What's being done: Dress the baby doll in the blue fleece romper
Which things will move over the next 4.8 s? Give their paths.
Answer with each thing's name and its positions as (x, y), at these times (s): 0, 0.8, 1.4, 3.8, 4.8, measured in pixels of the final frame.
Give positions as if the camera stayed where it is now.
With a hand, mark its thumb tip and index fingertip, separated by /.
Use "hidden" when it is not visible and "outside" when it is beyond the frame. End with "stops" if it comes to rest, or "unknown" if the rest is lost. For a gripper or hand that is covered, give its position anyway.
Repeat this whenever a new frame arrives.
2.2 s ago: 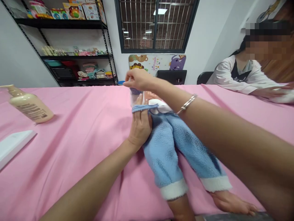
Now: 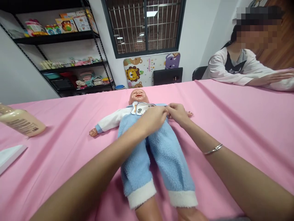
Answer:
baby doll: (142, 118) (141, 119) (142, 118) (147, 121) (148, 122)
blue fleece romper: (153, 138) (155, 136) (155, 136) (160, 143) (154, 137)
left hand: (161, 113)/(165, 116) (159, 105)/(162, 98) (161, 105)/(167, 96) (181, 120)/(187, 122) (132, 117)/(129, 123)

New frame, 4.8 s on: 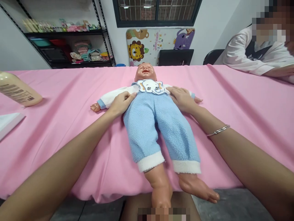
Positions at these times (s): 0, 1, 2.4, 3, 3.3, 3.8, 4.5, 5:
baby doll: (153, 101) (153, 98) (151, 97) stops
blue fleece romper: (157, 117) (158, 113) (153, 112) (153, 112) (153, 112) (154, 114) (154, 111) (153, 111)
left hand: (137, 93)/(132, 100) (130, 97)/(123, 100) (130, 90)/(126, 98) (130, 90)/(125, 98) (131, 87)/(124, 98) (131, 91)/(125, 100) (130, 92)/(127, 99) (126, 94)/(125, 99)

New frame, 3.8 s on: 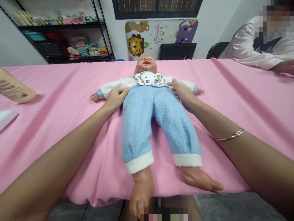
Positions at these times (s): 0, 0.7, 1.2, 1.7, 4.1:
blue fleece romper: (154, 112) (154, 109) (153, 109) (154, 108) (154, 102)
left hand: (129, 88)/(122, 97) (128, 89)/(125, 96) (124, 91)/(123, 96) (125, 91)/(124, 97) (130, 92)/(130, 90)
right hand: (172, 77)/(162, 87) (172, 93)/(173, 93) (169, 96)/(170, 95) (206, 170)/(191, 157) (173, 86)/(175, 83)

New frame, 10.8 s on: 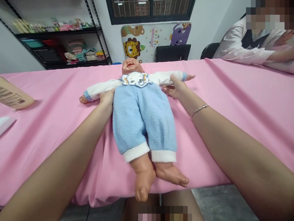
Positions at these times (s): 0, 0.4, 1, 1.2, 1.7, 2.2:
baby doll: (139, 95) (141, 95) (141, 95) (141, 95) (142, 97) (146, 96)

